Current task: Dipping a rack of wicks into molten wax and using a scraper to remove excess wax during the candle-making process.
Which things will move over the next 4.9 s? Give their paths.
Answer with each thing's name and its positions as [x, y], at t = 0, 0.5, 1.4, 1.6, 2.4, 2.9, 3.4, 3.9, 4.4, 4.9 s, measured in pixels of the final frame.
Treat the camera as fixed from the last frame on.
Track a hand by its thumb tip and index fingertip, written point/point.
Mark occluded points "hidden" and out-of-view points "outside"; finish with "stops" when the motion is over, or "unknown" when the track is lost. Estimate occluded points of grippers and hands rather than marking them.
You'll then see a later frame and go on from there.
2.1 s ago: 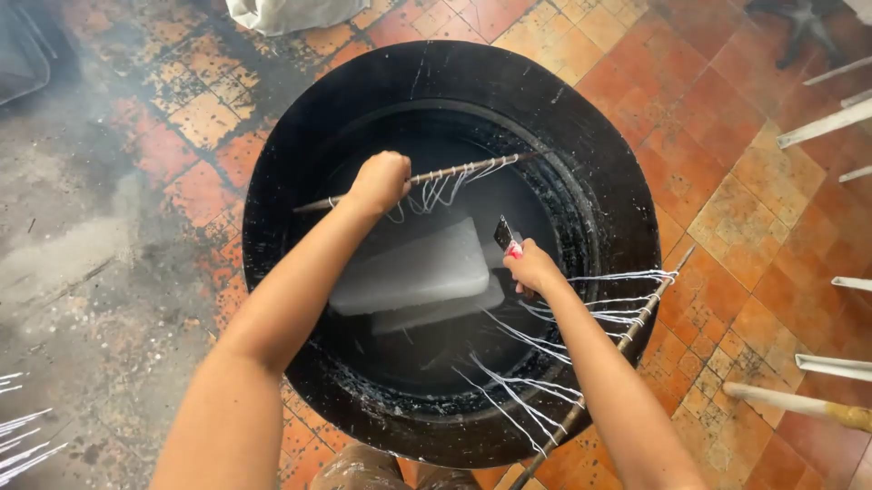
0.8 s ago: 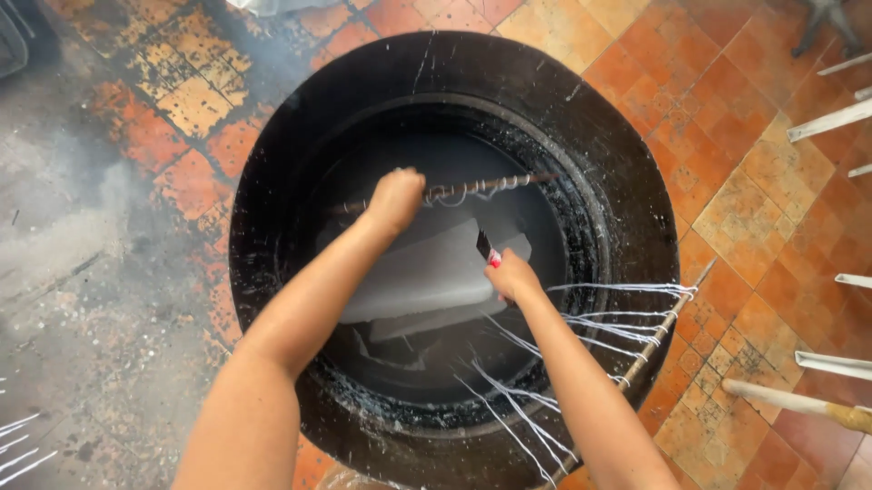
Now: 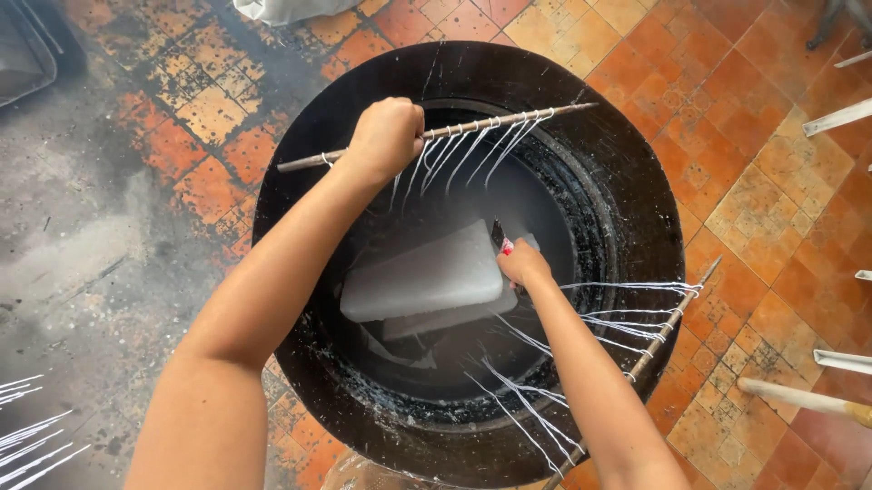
wooden stick with white wicks: [439, 133] [436, 178] [439, 184] [436, 196] [438, 197] [436, 188] [435, 194] [450, 173] [442, 190] [439, 188]
left hand: [417, 142]/[415, 134] [413, 186]/[410, 184] [415, 190]/[414, 187] [422, 200]/[420, 196] [422, 202]/[419, 198] [421, 194]/[415, 193] [420, 200]/[415, 197] [422, 179]/[423, 173] [428, 195]/[427, 191] [423, 194]/[422, 188]
right hand: [501, 261]/[514, 255] [495, 263]/[510, 255] [487, 262]/[499, 260] [486, 263]/[498, 261] [486, 258]/[497, 254] [487, 259]/[497, 256] [493, 252]/[504, 249] stops

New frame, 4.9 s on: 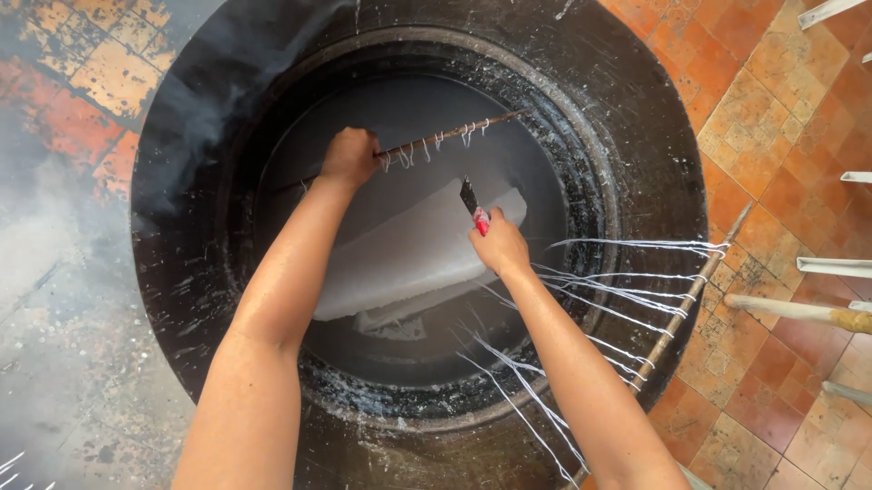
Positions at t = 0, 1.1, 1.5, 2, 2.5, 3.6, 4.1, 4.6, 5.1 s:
wooden stick with white wicks: [398, 151] [396, 141] [405, 138] [417, 144] [415, 147] [437, 142] [430, 142] [417, 140] [416, 144]
red-handled metal scraper: [478, 214] [483, 204] [478, 207] [486, 208] [484, 209] [465, 209] [357, 200] [381, 194] [415, 199]
left hand: [379, 161]/[377, 154] [368, 147]/[367, 144] [374, 144]/[368, 142] [391, 153]/[382, 149] [387, 155]/[386, 154] [406, 151]/[404, 145] [401, 149]/[405, 143] [389, 149]/[387, 148] [389, 149]/[388, 151]
right hand: [474, 233]/[485, 223] [482, 225]/[492, 215] [476, 227]/[486, 217] [485, 225]/[493, 223] [483, 227]/[493, 225] [464, 231]/[474, 223] [368, 213]/[374, 201] [388, 210]/[395, 195] [426, 214]/[438, 205]

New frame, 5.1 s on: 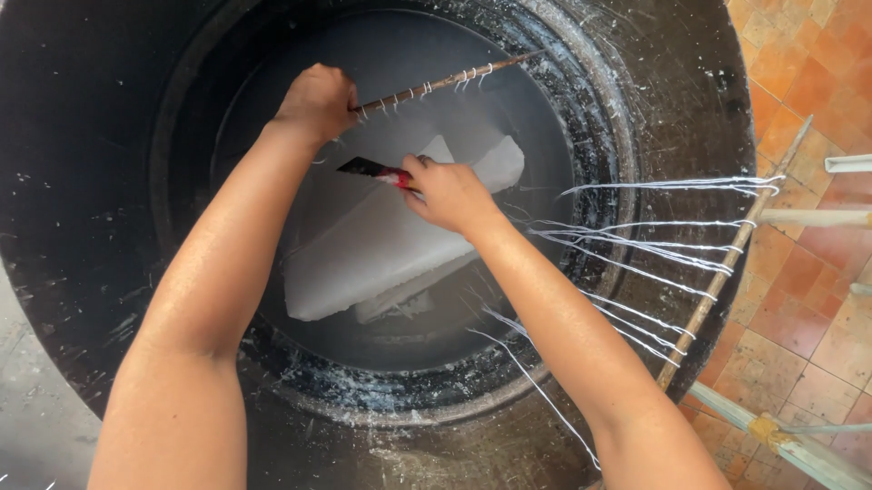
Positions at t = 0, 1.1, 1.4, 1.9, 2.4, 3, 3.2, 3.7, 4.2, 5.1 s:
wooden stick with white wicks: [381, 103] [381, 111] [376, 112] [381, 115] [346, 83] [359, 105] [357, 104] [360, 110] [352, 94] [447, 287]
red-handled metal scraper: [388, 174] [427, 171] [426, 171] [428, 170] [427, 167] [427, 176] [427, 176] [428, 174] [459, 117] [739, 77]
left hand: [350, 116]/[350, 118] [352, 126]/[350, 126] [351, 125]/[348, 123] [359, 132]/[359, 128] [314, 95]/[307, 92] [336, 120]/[331, 116] [334, 120]/[330, 117] [338, 127]/[332, 125] [311, 118]/[306, 122] [369, 350]/[386, 340]
right hand: [405, 191]/[417, 177] [438, 187]/[451, 174] [437, 188]/[449, 176] [439, 186]/[451, 174] [440, 184]/[452, 172] [437, 191]/[450, 178] [438, 191]/[451, 178] [440, 188]/[451, 175] [478, 147]/[494, 142] [716, 173]/[771, 103]

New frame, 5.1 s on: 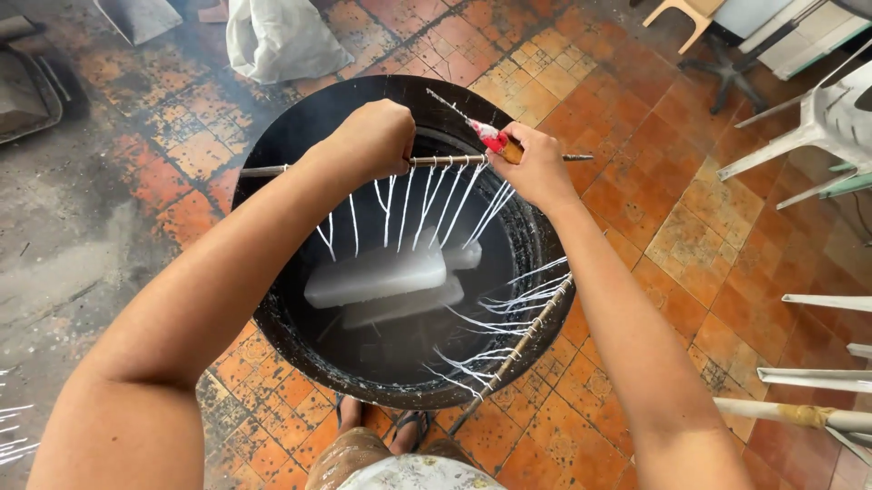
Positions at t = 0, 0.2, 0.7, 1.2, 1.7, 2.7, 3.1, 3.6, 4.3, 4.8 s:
wooden stick with white wicks: [420, 162] [416, 177] [422, 181] [430, 186] [429, 190] [394, 185] [404, 187] [411, 179] stops
red-handled metal scraper: [488, 135] [497, 151] [512, 164] [521, 169] [516, 172] [516, 162] [511, 163] [518, 157] [563, 158] [556, 155]
left hand: [398, 165]/[404, 159] [400, 179]/[406, 176] [399, 185]/[404, 180] [403, 188]/[405, 179] [411, 197]/[413, 186] [315, 174]/[316, 152] [284, 197]/[292, 184] [275, 188]/[280, 181] [262, 192]/[264, 197] [255, 194]/[260, 204]
right hand: [489, 158]/[497, 143] [503, 177]/[510, 165] [519, 194]/[527, 175] [529, 198]/[535, 182] [525, 202]/[531, 186] [525, 194]/[532, 177] [522, 196]/[528, 178] [525, 189]/[534, 170] [555, 187]/[554, 172] [542, 179]/[549, 171]

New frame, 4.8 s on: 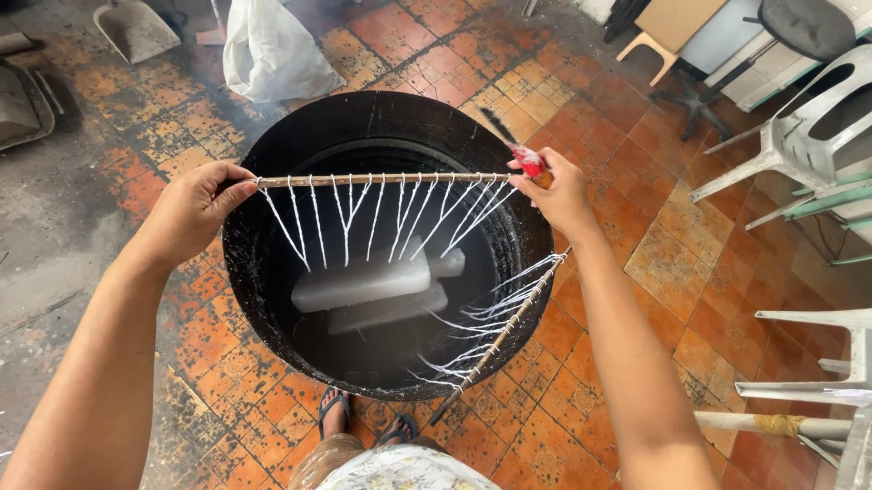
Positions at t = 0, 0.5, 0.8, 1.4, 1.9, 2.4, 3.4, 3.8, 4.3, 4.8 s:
wooden stick with white wicks: [398, 178] [395, 149] [396, 138] [375, 86] [365, 99] [373, 96] [383, 96] [389, 93] [398, 94] [402, 87]
red-handled metal scraper: [525, 157] [517, 216] [492, 199] [454, 220] [470, 177] [427, 203] [408, 185] [405, 246] [483, 200] [455, 204]
left hand: [251, 184]/[255, 195] [246, 173]/[248, 183] [246, 165]/[245, 172] [209, 133]/[210, 138] [212, 144]/[209, 156] [218, 142]/[218, 157] [230, 146]/[233, 158] [235, 143]/[238, 158] stops
right hand: [513, 178]/[519, 170] [515, 233]/[505, 249] [490, 210]/[488, 227] [454, 224]/[461, 242] [473, 192]/[468, 208] [427, 213]/[437, 232] [411, 198]/[421, 216] [408, 252]/[421, 264] [484, 211]/[486, 230] [456, 211]/[464, 229]

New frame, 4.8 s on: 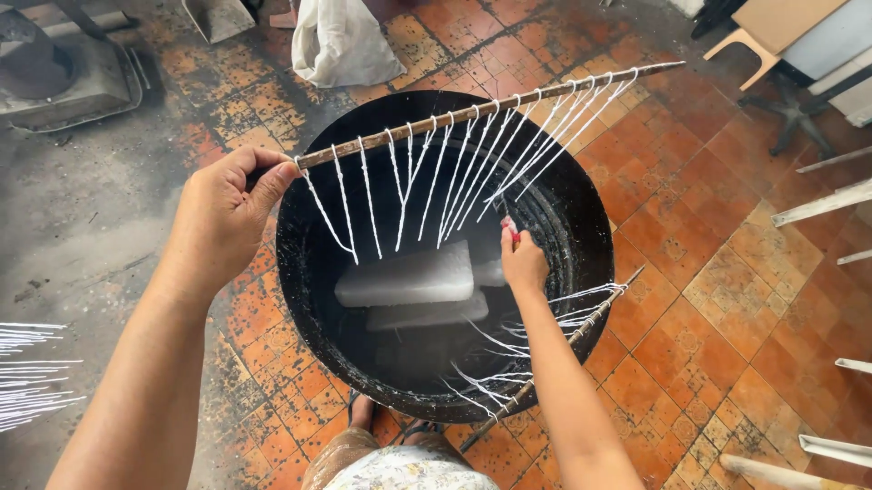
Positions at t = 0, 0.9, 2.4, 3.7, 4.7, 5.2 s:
wooden stick with white wicks: [469, 113] [464, 127] [517, 148] [531, 142] stops
red-handled metal scraper: [508, 223] [546, 197] [442, 267] [437, 284] [406, 296] [461, 281]
left hand: [290, 168]/[290, 179] [289, 177]/[294, 184] [353, 188]/[359, 195] [354, 186]/[360, 193] [354, 189]/[360, 194] [350, 191]/[354, 200]
right hand: [508, 231]/[514, 250] [546, 210]/[536, 223] [441, 276]/[459, 293] [434, 294]/[452, 304] [403, 307]/[426, 317] [463, 299]/[476, 316]

